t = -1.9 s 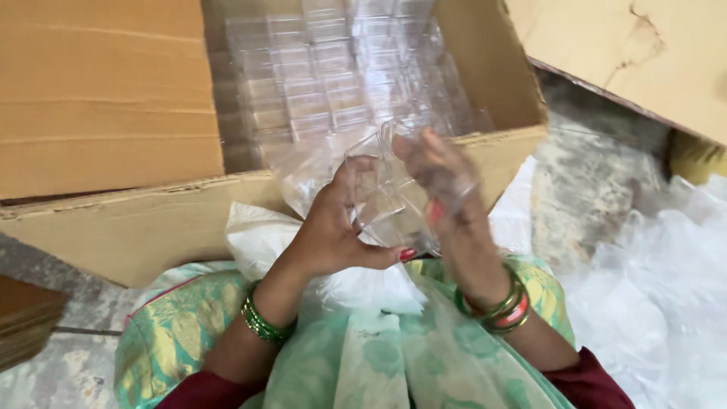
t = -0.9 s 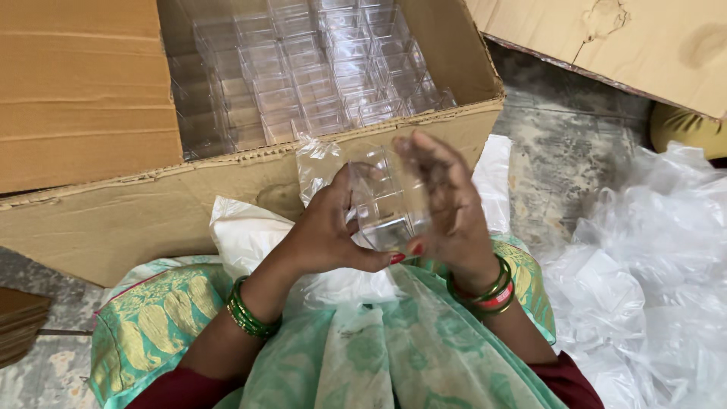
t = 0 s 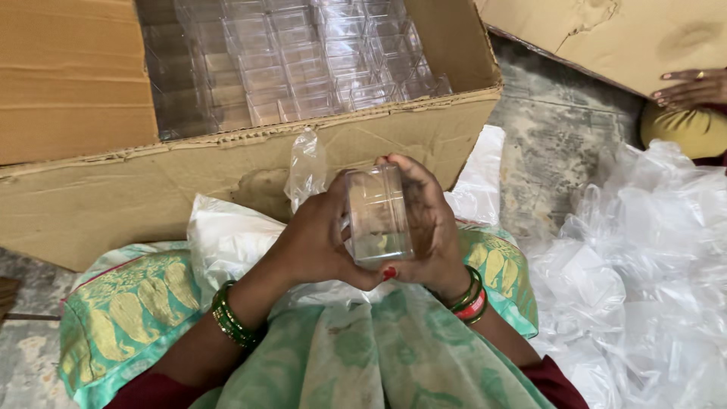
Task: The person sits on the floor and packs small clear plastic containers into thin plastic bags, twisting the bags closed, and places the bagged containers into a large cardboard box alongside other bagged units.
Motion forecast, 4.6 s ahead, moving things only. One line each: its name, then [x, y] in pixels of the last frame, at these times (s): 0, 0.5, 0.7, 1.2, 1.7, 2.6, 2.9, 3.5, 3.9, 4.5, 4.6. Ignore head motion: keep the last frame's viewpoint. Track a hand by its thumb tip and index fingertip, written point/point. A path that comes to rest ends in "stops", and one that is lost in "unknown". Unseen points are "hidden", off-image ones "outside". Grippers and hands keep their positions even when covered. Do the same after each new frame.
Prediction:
clear plastic container: [378, 216] [390, 157] [395, 28] [374, 60] [374, 60] [374, 60] [374, 60] hidden hidden [526, 248] [542, 294]
bunch of thin plastic bags: [284, 250] [290, 245] [265, 244] [266, 223] [305, 177] [357, 205] [358, 214] [349, 130] [362, 141] [495, 281] [478, 316]
thin clear plastic bag: hidden hidden hidden hidden hidden [369, 177] [379, 187] [411, 44] [398, 24] [564, 248] [559, 293]
left hand: [385, 275]/[372, 181] [361, 238]/[331, 156] [299, 198]/[283, 160] [250, 135]/[272, 125] [282, 104]/[286, 107] [343, 163]/[344, 186] [343, 165]/[358, 181] [364, 23]/[364, 34] [360, 47]/[361, 63] [510, 226]/[506, 224] [510, 266]/[504, 270]
right hand: [386, 268]/[397, 158] [372, 193]/[411, 83] [381, 85]/outside [388, 53]/[392, 13] [327, 197]/[356, 151] [402, 154]/[401, 163] [413, 164]/[408, 178] [412, 43]/[415, 40] [394, 43]/[398, 47] [549, 250]/[558, 231] [531, 294]/[541, 273]

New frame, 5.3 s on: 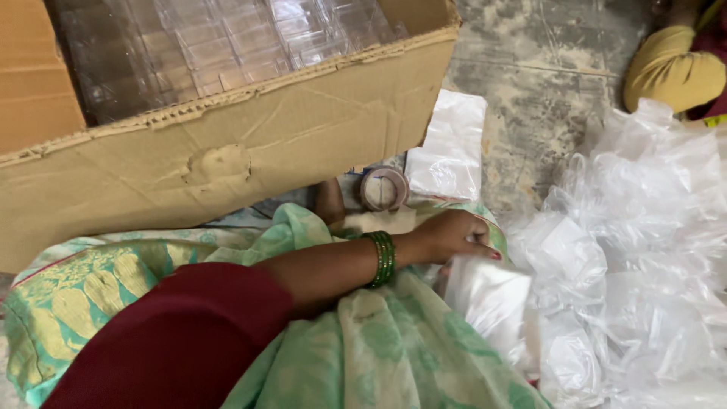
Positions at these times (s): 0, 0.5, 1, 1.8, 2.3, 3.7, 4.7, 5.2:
clear plastic container: [488, 301] [613, 305] hidden hidden hidden hidden hidden hidden
clear plastic container: hidden hidden hidden hidden hidden hidden [500, 294] [602, 228]
bunch of thin plastic bags: [414, 244] [375, 197] [332, 178] [347, 180] [310, 195] [322, 95] [370, 166] [393, 201]
thin clear plastic bag: [491, 309] [613, 305] hidden hidden hidden hidden hidden hidden
thin clear plastic bag: hidden hidden hidden [360, 160] [328, 170] [363, 21] [505, 300] [602, 228]
left hand: [488, 257]/[471, 250] [360, 115]/[368, 122] [283, 73]/[300, 85] [326, 146]/[327, 151] [292, 151]/[306, 173] outside [469, 231]/[457, 238] [423, 126]/[410, 136]
right hand: [504, 295]/[495, 288] [625, 311]/[615, 338] [633, 246]/[687, 250] [397, 135]/[399, 133] [366, 136]/[352, 138] outside [491, 264]/[489, 251] [646, 248]/[635, 236]

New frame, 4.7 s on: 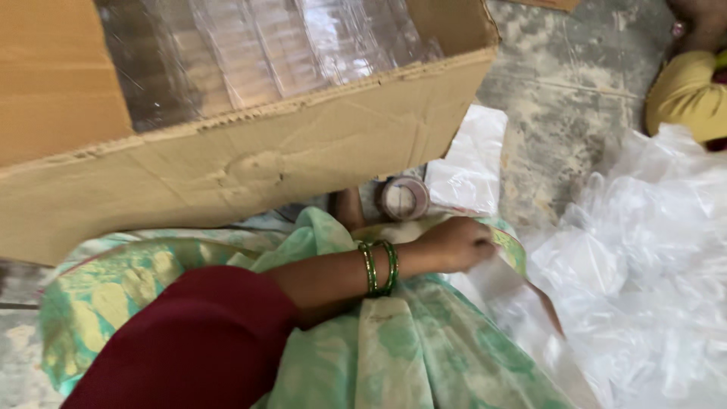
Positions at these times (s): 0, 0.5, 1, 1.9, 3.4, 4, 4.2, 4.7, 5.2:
clear plastic container: [517, 312] [622, 251] hidden hidden hidden hidden hidden hidden hidden
clear plastic container: hidden hidden hidden [325, 48] [325, 48] [349, 65] [353, 68] [360, 72] [388, 1]
bunch of thin plastic bags: [399, 181] [420, 217] [382, 169] [367, 195] [358, 167] [348, 174] [346, 117] [354, 158] [367, 107]
thin clear plastic bag: [523, 318] [622, 251] hidden hidden hidden hidden hidden hidden hidden
thin clear plastic bag: hidden hidden hidden [384, 169] [375, 120] [406, 106] [447, 20] [363, 73] outside
left hand: [490, 249]/[476, 254] [455, 146]/[441, 154] [375, 57]/[383, 66] [360, 148]/[358, 167] [342, 66]/[330, 107] [345, 31]/[347, 81] outside/[369, 21] [338, 104]/[341, 99] outside
right hand: [508, 281]/[505, 268] [666, 274]/[655, 261] [643, 212]/[673, 202] [428, 131]/[417, 138] [402, 43]/[396, 54] [451, 66]/[440, 73] outside [389, 67]/[386, 60] outside

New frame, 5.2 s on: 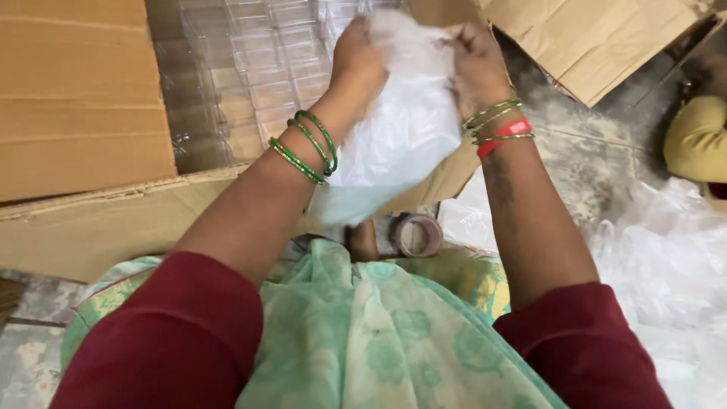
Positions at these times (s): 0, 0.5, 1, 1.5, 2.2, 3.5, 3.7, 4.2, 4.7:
clear plastic container: [415, 62] [535, 320] [508, 326] [522, 341] hidden hidden hidden hidden hidden
clear plastic container: hidden hidden hidden hidden hidden outside [368, 122] [415, 222] [416, 242]
bunch of thin plastic bags: [386, 148] [470, 336] [441, 315] [430, 278] [291, 181] [314, 181] [325, 216] [382, 309] [395, 314]
thin clear plastic bag: [415, 57] [554, 315] [507, 322] [523, 348] hidden hidden hidden hidden hidden
left hand: [377, 46]/[384, 28] [510, 282]/[494, 287] [471, 283]/[464, 290] [527, 286]/[503, 278] [253, 67]/[248, 73] [284, 134]/[260, 127] [301, 163]/[296, 114] [382, 247]/[390, 198] [409, 257]/[416, 219]
right hand: [442, 38]/[437, 34] [547, 335]/[551, 331] [498, 340]/[497, 318] [520, 333]/[510, 317] [661, 214]/[686, 217] outside [376, 191]/[382, 162] [470, 246]/[496, 204] [434, 272]/[450, 230]

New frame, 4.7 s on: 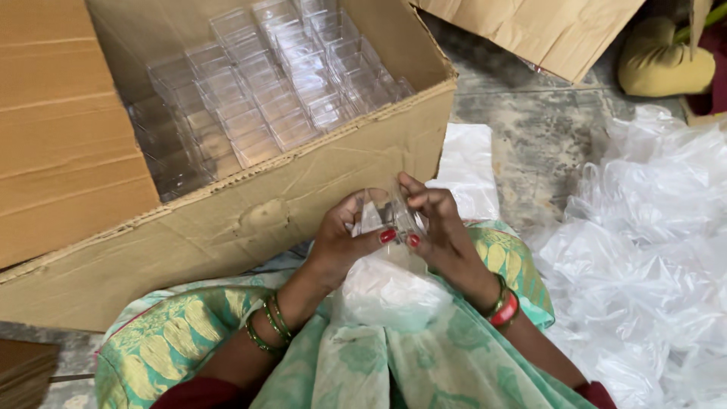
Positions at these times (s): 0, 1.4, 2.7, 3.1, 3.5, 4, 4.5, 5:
clear plastic container: [392, 218] [401, 230] [388, 229] [385, 210] [380, 207] [385, 80] [396, 99] [361, 122]
bunch of thin plastic bags: [389, 291] [395, 296] [387, 300] [393, 286] [390, 283] [345, 239] [293, 250] [225, 277]
large cardboard box: [204, 131] [204, 131] [204, 131] [204, 131] [204, 131] [204, 131] [212, 146] [189, 159]
left hand: [389, 234]/[389, 198] [398, 246]/[395, 206] [398, 266]/[385, 203] [400, 238]/[388, 202] [404, 238]/[380, 220] [346, 181]/[303, 165] [288, 190]/[267, 172] [219, 220]/[202, 190]
right hand: [413, 241]/[417, 198] [422, 269]/[425, 211] [404, 271]/[404, 183] [395, 226]/[404, 170] [387, 184]/[391, 162] [407, 46]/[405, 50] [399, 82]/[400, 74] [377, 103]/[367, 72]

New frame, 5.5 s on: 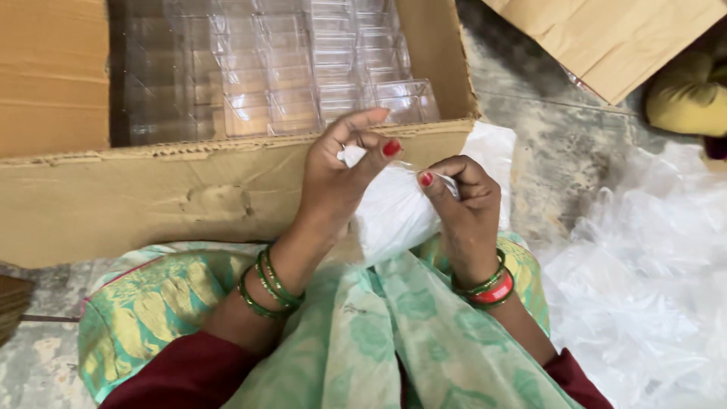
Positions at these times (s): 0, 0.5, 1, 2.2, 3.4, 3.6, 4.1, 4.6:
clear plastic container: [403, 105] [403, 105] [403, 105] [393, 97] [516, 318] [497, 312] [489, 305] [560, 213]
bunch of thin plastic bags: [392, 214] [395, 236] [395, 238] [375, 156] [472, 309] [410, 258] [409, 259] [426, 257]
thin clear plastic bag: [403, 199] [410, 207] [414, 215] [394, 99] [515, 321] [498, 319] [491, 311] [560, 213]
left hand: [391, 143]/[384, 109] [394, 176]/[401, 179] [392, 177]/[395, 200] [377, 100]/[367, 99] [496, 262]/[481, 268] [476, 252]/[477, 244] [492, 258]/[474, 255] [429, 205]/[420, 213]
right hand: [424, 177]/[428, 176] [458, 175]/[454, 181] [462, 177]/[451, 187] [408, 79]/[416, 72] [540, 296]/[528, 289] [509, 289]/[497, 281] [500, 294]/[485, 276] [537, 205]/[550, 216]

